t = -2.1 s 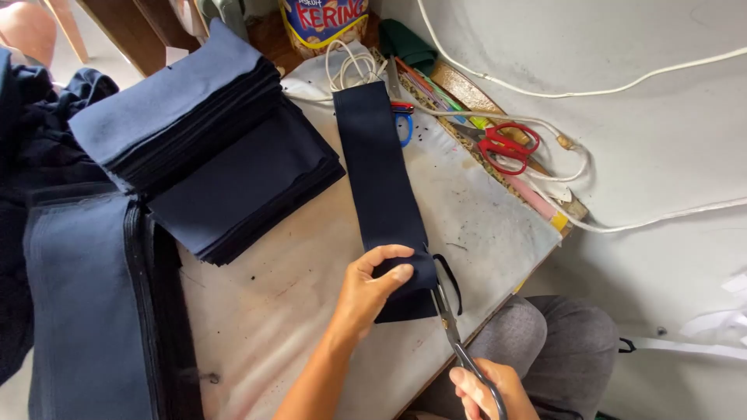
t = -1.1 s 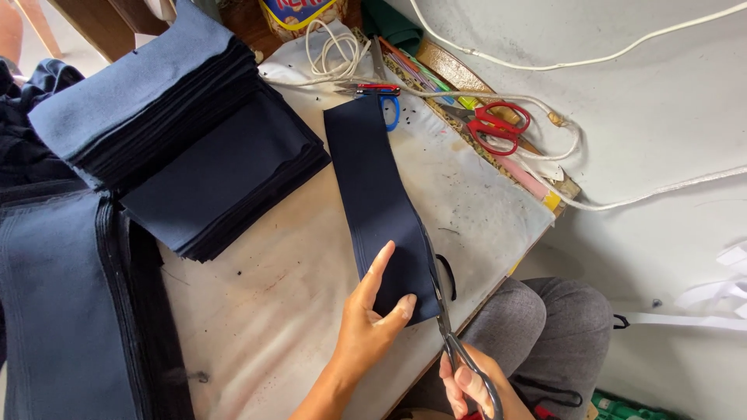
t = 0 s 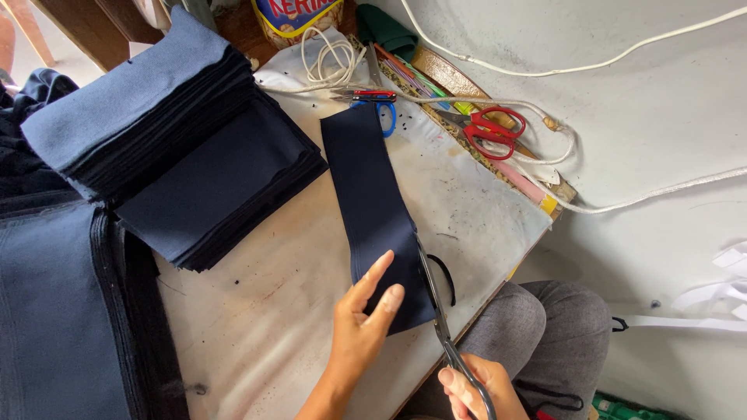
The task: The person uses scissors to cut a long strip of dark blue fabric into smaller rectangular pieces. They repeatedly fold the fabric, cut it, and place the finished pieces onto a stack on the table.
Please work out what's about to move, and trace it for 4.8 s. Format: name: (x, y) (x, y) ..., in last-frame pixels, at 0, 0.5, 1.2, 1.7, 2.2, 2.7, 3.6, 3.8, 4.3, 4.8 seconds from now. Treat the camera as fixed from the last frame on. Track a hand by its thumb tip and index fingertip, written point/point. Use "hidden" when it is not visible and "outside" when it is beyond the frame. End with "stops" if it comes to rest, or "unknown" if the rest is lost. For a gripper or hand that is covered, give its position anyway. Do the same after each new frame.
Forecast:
dark blue fabric strip: (373, 218) (380, 232) (380, 233) (381, 233) (379, 234) (385, 238) (392, 251) (395, 251) (394, 254) (394, 265)
left hand: (398, 289)/(390, 257) (405, 310)/(392, 250) (404, 310)/(391, 249) (405, 311)/(393, 251) (398, 290)/(384, 251) (401, 306)/(391, 248) (401, 305)/(385, 246) (401, 308)/(388, 246) (401, 305)/(389, 246) (388, 306)/(385, 242)
right hand: (441, 369)/(460, 394) (456, 367)/(447, 384) (445, 366)/(455, 385) (442, 365)/(461, 387) (442, 371)/(456, 389) (454, 358)/(447, 383) (454, 356)/(442, 382) (451, 343)/(443, 373) (436, 348)/(449, 377) (447, 361)/(440, 382)

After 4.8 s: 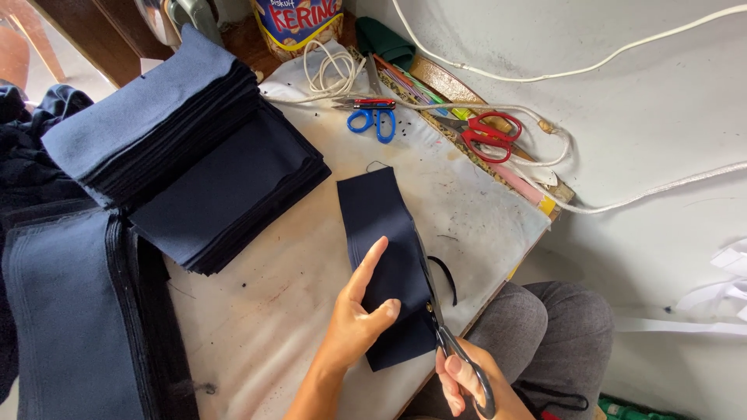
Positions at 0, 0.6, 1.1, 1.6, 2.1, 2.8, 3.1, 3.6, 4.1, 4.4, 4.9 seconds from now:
large black tailor scissors: (439, 320) (440, 320) (440, 320) (440, 322) (427, 284) (396, 267) (401, 264) (401, 265) (405, 266) stops
dark blue fabric strip: (394, 265) (396, 266) (398, 267) (397, 268) (373, 272) (350, 226) (356, 219) (359, 218) (364, 221) stops
left hand: (389, 304)/(386, 243) (391, 307)/(388, 245) (393, 307)/(390, 245) (389, 306)/(387, 241) (351, 243)/(347, 211) (349, 230)/(334, 180) (360, 231)/(342, 179) (363, 231)/(345, 179) (362, 226)/(345, 175) (368, 227)/(349, 176) (368, 228)/(350, 178)
right hand: (448, 357)/(442, 379) (449, 355)/(447, 382) (446, 352)/(450, 385) (432, 349)/(445, 374) (437, 342)/(457, 354) (401, 307)/(394, 313) (403, 304)/(397, 312) (392, 299)/(404, 325) (412, 302)/(402, 320) (416, 290)/(407, 318) (400, 292)/(414, 317)

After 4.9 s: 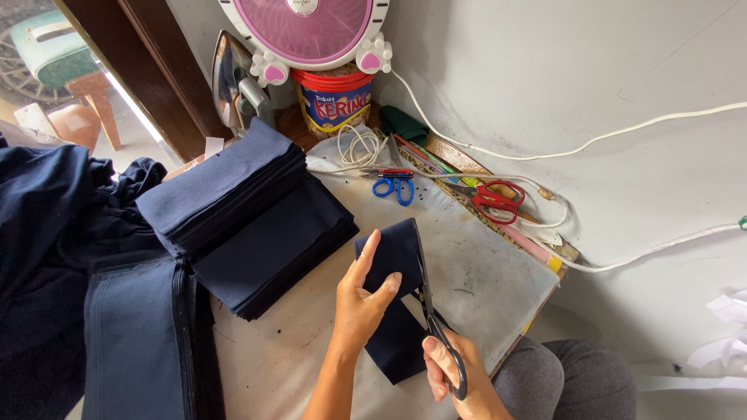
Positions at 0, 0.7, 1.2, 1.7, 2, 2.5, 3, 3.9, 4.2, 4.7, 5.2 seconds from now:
large black tailor scissors: (430, 313) (433, 312) (435, 313) (438, 312) (439, 319) (443, 323) (442, 312) (444, 311) (444, 310) (456, 304) (451, 301)
dark blue fabric strip: (394, 268) (401, 275) (401, 276) (397, 276) (388, 294) (382, 287) (403, 274) (406, 273) (408, 271) (419, 276) (415, 276)
left hand: (395, 276)/(378, 234) (394, 293)/(389, 236) (394, 293)/(389, 236) (395, 287)/(381, 233) (376, 271)/(368, 236) (370, 269)/(363, 232) (397, 280)/(391, 239) (401, 280)/(395, 240) (403, 282)/(397, 241) (415, 290)/(415, 250) (409, 285)/(408, 247)
right hand: (422, 336)/(435, 361) (441, 337)/(424, 359) (429, 340)/(439, 369) (441, 338)/(426, 360) (449, 352)/(445, 382) (461, 366)/(453, 383) (448, 344)/(434, 364) (434, 341)/(437, 367) (431, 340)/(442, 374) (445, 331)/(442, 358) (435, 326)/(443, 360)

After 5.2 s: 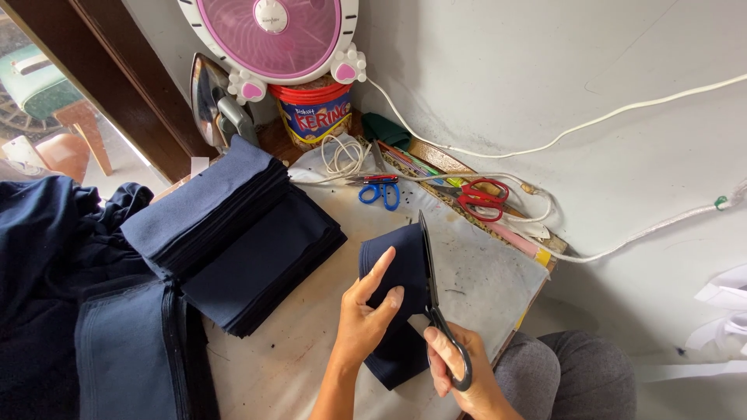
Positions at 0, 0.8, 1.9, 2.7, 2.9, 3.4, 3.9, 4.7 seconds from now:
large black tailor scissors: (433, 303) (453, 241) stops
dark blue fabric strip: (402, 280) (385, 294) (369, 292) (393, 299) stops
thin dark fabric offcut: hidden (408, 300) (534, 286) hidden hidden hidden hidden hidden
left hand: (396, 290)/(393, 252) (378, 281)/(373, 248) (356, 265)/(363, 260) (381, 270)/(398, 266) (361, 262)/(394, 258) (365, 269)/(368, 246) (367, 271)/(384, 259) (373, 286)/(383, 271)
right hand: (425, 328)/(435, 362) (423, 345)/(417, 343) (566, 280)/(572, 276) (405, 281)/(401, 280) (400, 276)/(397, 278) (392, 267)/(389, 265) (391, 266)/(391, 267) (414, 273)/(415, 275)

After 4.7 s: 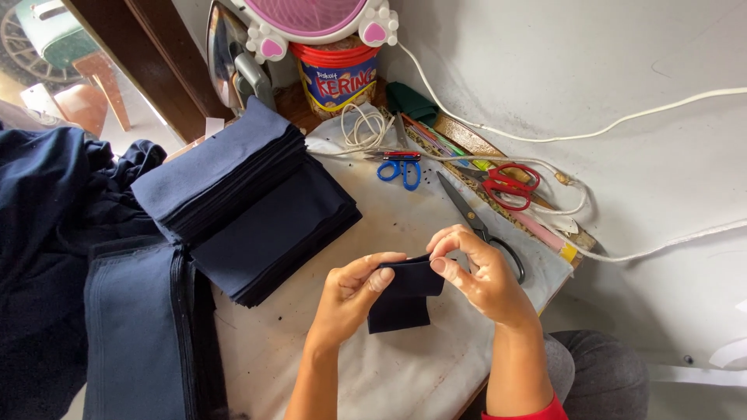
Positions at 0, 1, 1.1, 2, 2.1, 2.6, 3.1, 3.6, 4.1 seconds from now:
large black tailor scissors: (476, 224) (476, 224) (476, 224) (476, 224) (476, 224) (475, 225) (444, 292) (436, 305) (435, 305)
dark blue fabric strip: (404, 289) (356, 275) (350, 271) (429, 310) (436, 321) (397, 311) (395, 299) (386, 306) (382, 311)
left hand: (389, 270)/(400, 255) (286, 255)/(287, 248) (275, 257)/(274, 248) (446, 318)/(437, 305) (453, 322)/(434, 309) (420, 288)/(413, 275) (403, 267)/(400, 264) (389, 275)/(385, 281) (384, 284)/(395, 279)
right hand: (434, 260)/(435, 263) (416, 296)/(434, 289) (415, 292)/(430, 285) (455, 308)/(444, 301) (459, 305)/(449, 303) (483, 266)/(496, 250) (465, 340)/(448, 325) (424, 370)/(449, 341) (422, 370)/(456, 330)

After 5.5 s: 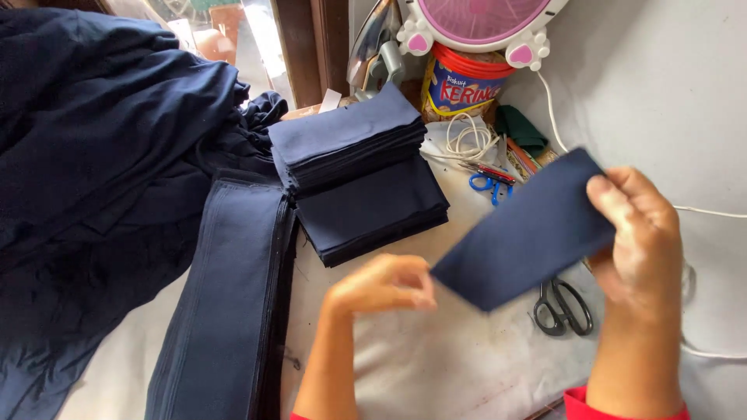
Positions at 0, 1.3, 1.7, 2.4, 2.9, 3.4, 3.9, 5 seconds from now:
large black tailor scissors: (558, 297) (558, 297) (558, 297) (558, 297) (558, 297) (558, 297) (547, 276) (517, 378)
dark blue fabric strip: (525, 231) (326, 197) stops
dark blue fabric strip: (222, 301) (222, 301) (222, 301) (217, 314) (338, 298) (492, 238) (479, 252) (505, 222)
left hand: (432, 304)/(426, 301) (341, 205)/(332, 198) (446, 256)/(445, 243) (451, 254)/(450, 235) (409, 238)/(433, 236) (457, 281)/(471, 267) (459, 300)/(446, 225) (482, 283)/(478, 259)
right hand: (595, 182)/(593, 189) (430, 174)/(445, 154) (299, 209)/(294, 209) (251, 194)/(254, 192) (434, 186)/(421, 179) (568, 121)/(585, 93) (548, 322)/(564, 297) outside/(494, 419)

